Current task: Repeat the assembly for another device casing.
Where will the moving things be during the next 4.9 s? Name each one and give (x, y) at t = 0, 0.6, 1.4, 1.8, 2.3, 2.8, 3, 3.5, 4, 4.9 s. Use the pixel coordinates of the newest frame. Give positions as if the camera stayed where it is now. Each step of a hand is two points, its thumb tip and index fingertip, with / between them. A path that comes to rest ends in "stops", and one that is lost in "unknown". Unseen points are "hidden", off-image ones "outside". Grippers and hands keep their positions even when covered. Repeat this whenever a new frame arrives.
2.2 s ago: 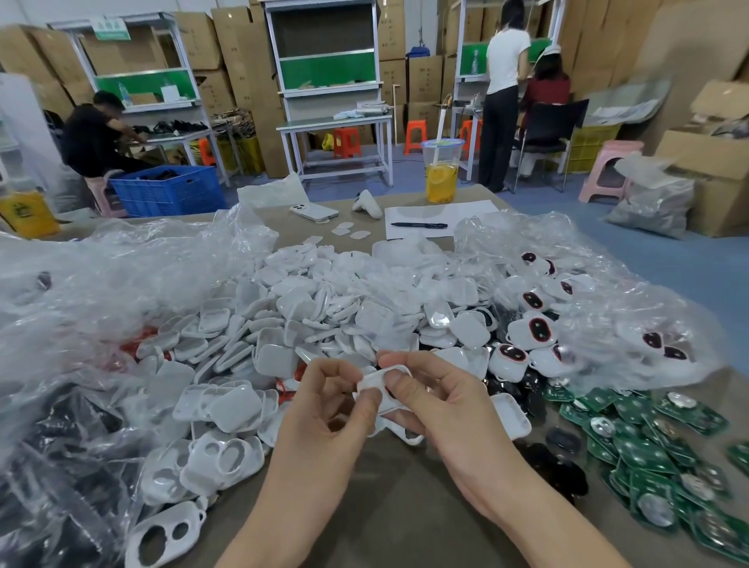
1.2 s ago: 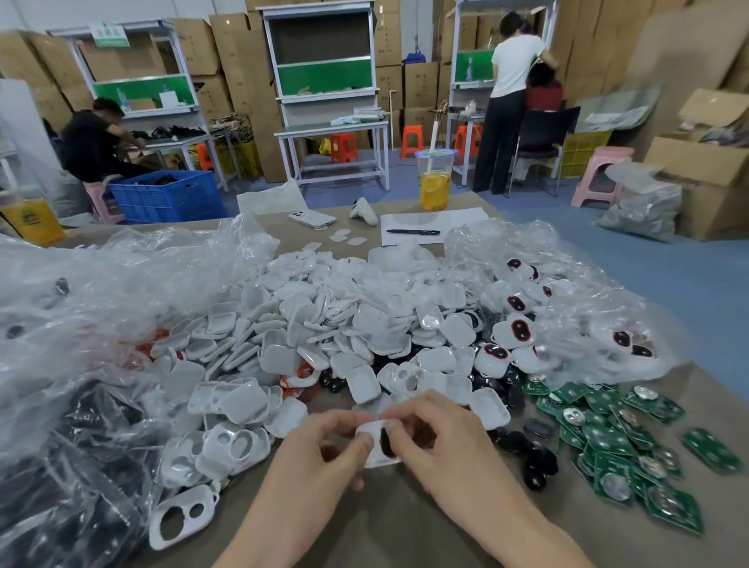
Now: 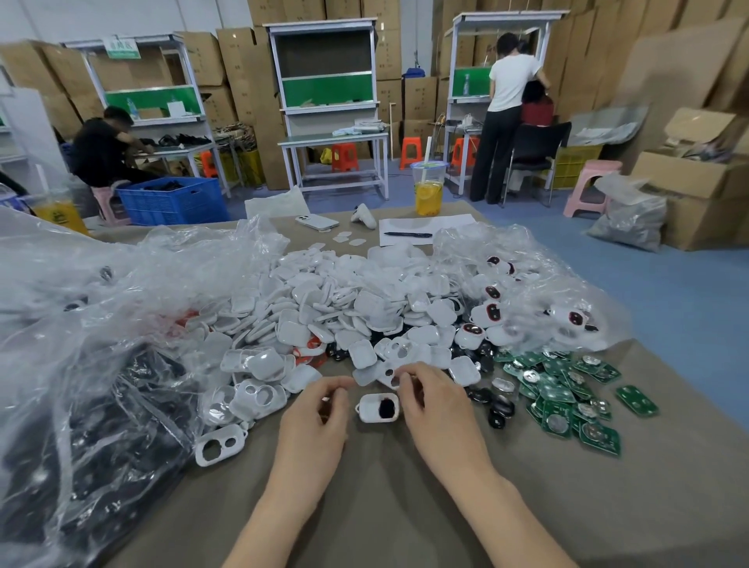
left hand: (340, 389)/(356, 381) (363, 363)/(355, 355) (360, 342)/(356, 316) (356, 341)/(352, 316) (352, 333)/(348, 314) (355, 332)/(351, 314) (369, 338)/(367, 330) (363, 346)/(362, 347) (364, 344)/(367, 336) (363, 345)/(365, 332)
right hand: (403, 377)/(395, 376) (422, 370)/(409, 352) (373, 329)/(369, 331) (380, 327)/(374, 331) (381, 320)/(374, 327) (379, 334)/(374, 330) (378, 335)/(378, 331) (375, 331)/(368, 331) (377, 335)/(369, 324) (377, 337)/(372, 320)

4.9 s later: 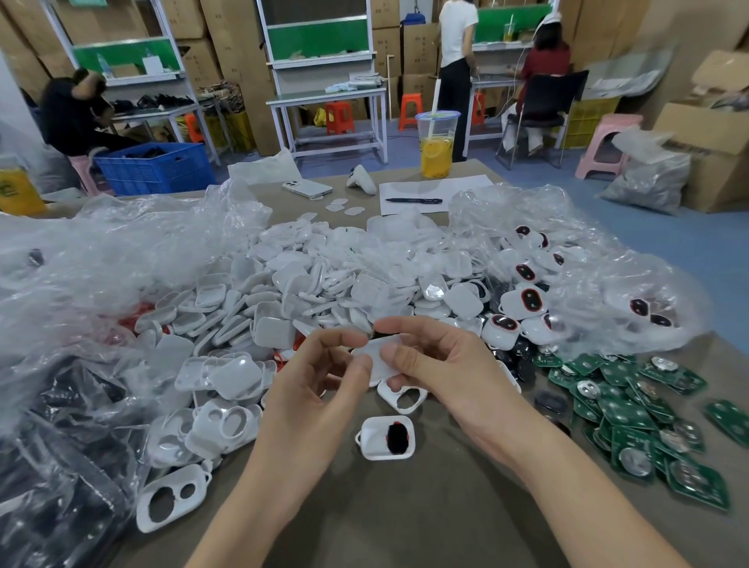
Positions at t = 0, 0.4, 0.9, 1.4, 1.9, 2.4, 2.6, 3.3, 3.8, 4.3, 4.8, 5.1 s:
thin translucent white insert: (378, 357) (375, 370) (384, 432) (390, 435) (392, 435) (391, 435) (384, 432) (392, 436) (391, 436) stops
left hand: (364, 361)/(365, 341) (357, 372)/(365, 354) (366, 419)/(383, 408) (370, 425)/(389, 412) (372, 431)/(391, 432) (373, 430)/(386, 430) (367, 424)/(387, 414) (377, 435)/(391, 434) (382, 438)/(390, 420) (371, 444)/(374, 444) (351, 447)/(371, 440) (350, 444)/(374, 429)
right hand: (383, 348)/(375, 323) (387, 365)/(375, 338) (429, 425)/(408, 393) (403, 459)/(389, 396) (404, 458)/(388, 402) (397, 467)/(390, 410) (395, 465)/(387, 406) (392, 459)/(387, 400) (393, 464)/(394, 441) (395, 461)/(388, 452) stops

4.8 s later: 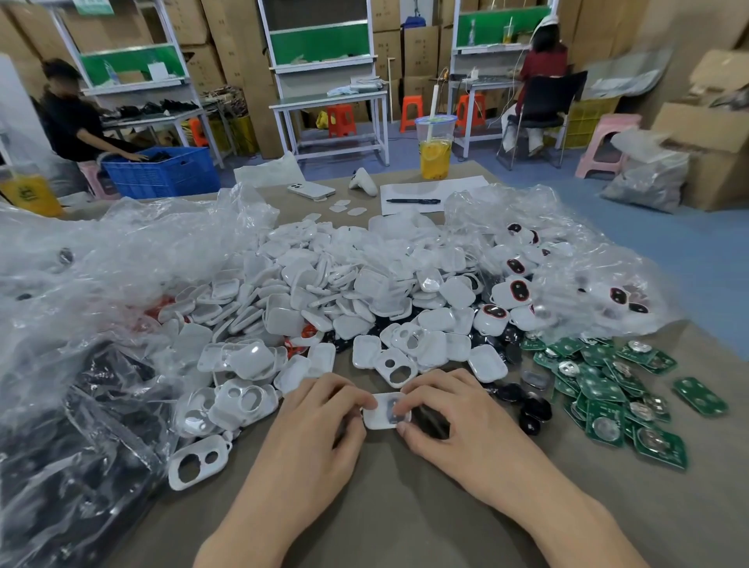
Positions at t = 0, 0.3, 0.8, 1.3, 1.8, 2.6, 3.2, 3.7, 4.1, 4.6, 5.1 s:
white back cover: (487, 363) (487, 363) (487, 363) (487, 363) (487, 363) (484, 364) (471, 368) (465, 366) stops
left hand: (356, 419)/(374, 412) (355, 415)/(376, 402) (353, 415)/(376, 401) (350, 418)/(368, 416) (355, 420)/(375, 429) (347, 405)/(374, 401) stops
right hand: (395, 430)/(391, 423) (395, 430)/(391, 423) (395, 429)/(391, 422) (395, 430)/(393, 422) (395, 429)/(393, 421) (498, 405)/(500, 380) (482, 407)/(483, 369) (491, 368)/(489, 345) (527, 360)/(516, 340) (528, 354)/(532, 338) (530, 340)/(536, 348)

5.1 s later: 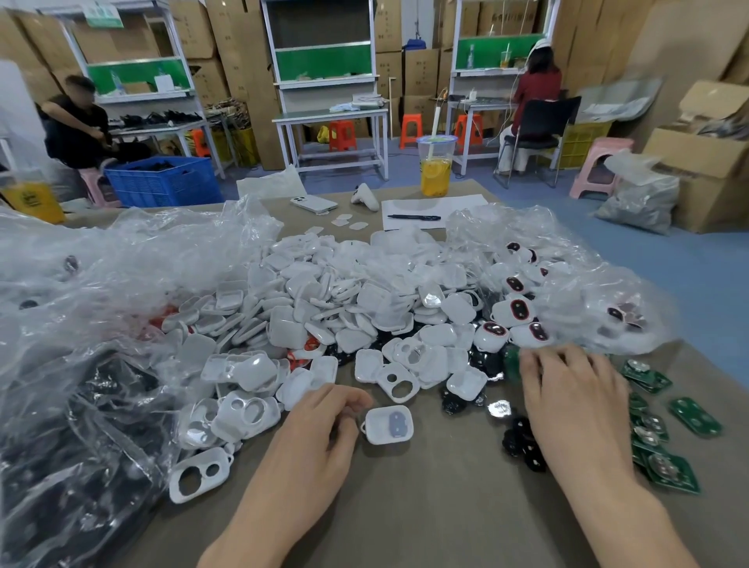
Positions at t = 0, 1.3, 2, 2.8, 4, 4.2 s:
green circuit board: (514, 363) (384, 383) (383, 395) (399, 376) (383, 394) (396, 383)
left hand: (348, 416)/(377, 413) (366, 384)/(373, 381) (363, 388)/(368, 399) (381, 382)/(385, 375) (376, 404)/(368, 411) (379, 395)/(376, 395)
right hand: (531, 358)/(536, 366) (395, 375)/(384, 366) (374, 408)/(385, 398) (389, 384)/(396, 372) (384, 399)/(385, 387) (388, 390)/(385, 378)

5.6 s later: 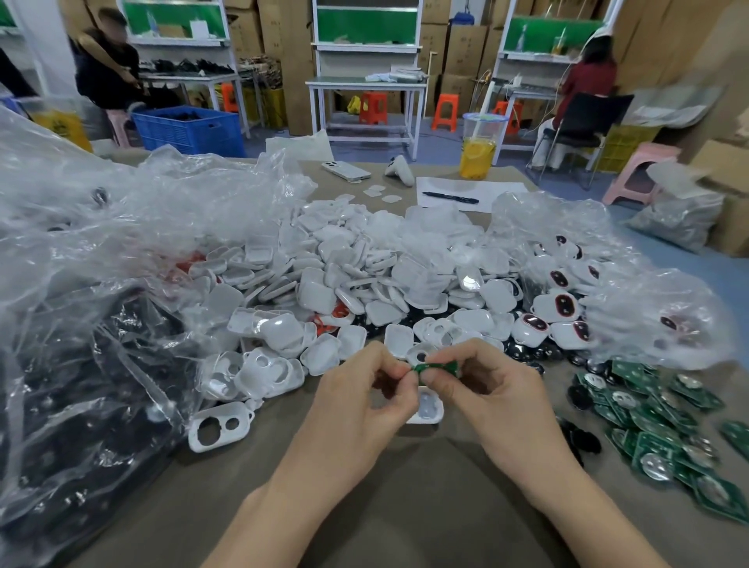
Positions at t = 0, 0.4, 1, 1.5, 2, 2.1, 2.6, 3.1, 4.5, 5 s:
green circuit board: (434, 369) (429, 368) (425, 376) (427, 368) (439, 343) (438, 344) (420, 353) (423, 353) (387, 355) (399, 366)
left hand: (411, 380)/(406, 389) (403, 353)/(412, 371) (399, 363)/(410, 378) (405, 351)/(415, 372) (332, 332)/(346, 307) (346, 332)/(362, 309) (413, 365)/(413, 352) (423, 373)/(417, 348) (387, 375)/(386, 358) (402, 383)/(396, 365)
right hand: (420, 375)/(426, 362) (418, 372)/(418, 355) (408, 381)/(413, 368) (412, 371)/(417, 359) (443, 344)/(436, 318) (441, 345)/(435, 318) (426, 363)/(427, 350) (430, 367)/(428, 337) (428, 429)/(430, 413) (454, 337)/(440, 321)

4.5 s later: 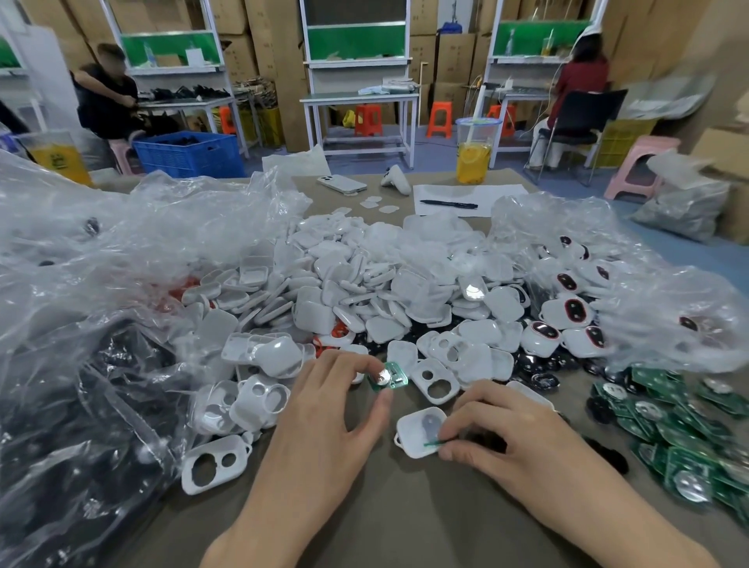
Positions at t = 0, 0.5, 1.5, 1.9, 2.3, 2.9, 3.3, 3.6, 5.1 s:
white casing shell with dark lens: (421, 432) (421, 432) (414, 416) (404, 416) (406, 416) (406, 416) (412, 419) stops
thin translucent white insert: (424, 430) (424, 430) (416, 415) (406, 415) (409, 415) (409, 415) (415, 420) hidden hidden
green circuit board: (389, 377) (403, 389) (396, 401) (387, 380) (381, 365) (384, 373) (404, 400) (411, 413) (415, 420)
left hand: (390, 399)/(388, 381) (406, 408)/(399, 389) (399, 425)/(392, 408) (377, 387)/(369, 378) (363, 357)/(369, 371) (373, 368)/(371, 366) (405, 419)/(405, 402) (401, 430)/(414, 420) (406, 419)/(415, 424)
right hand: (438, 456)/(439, 439) (460, 352)/(444, 336) (396, 449)/(395, 355) (403, 434)/(396, 357) (421, 387)/(406, 359) (428, 395)/(413, 382) (418, 449)/(403, 391) (414, 446)/(405, 399) (417, 449)/(418, 412)

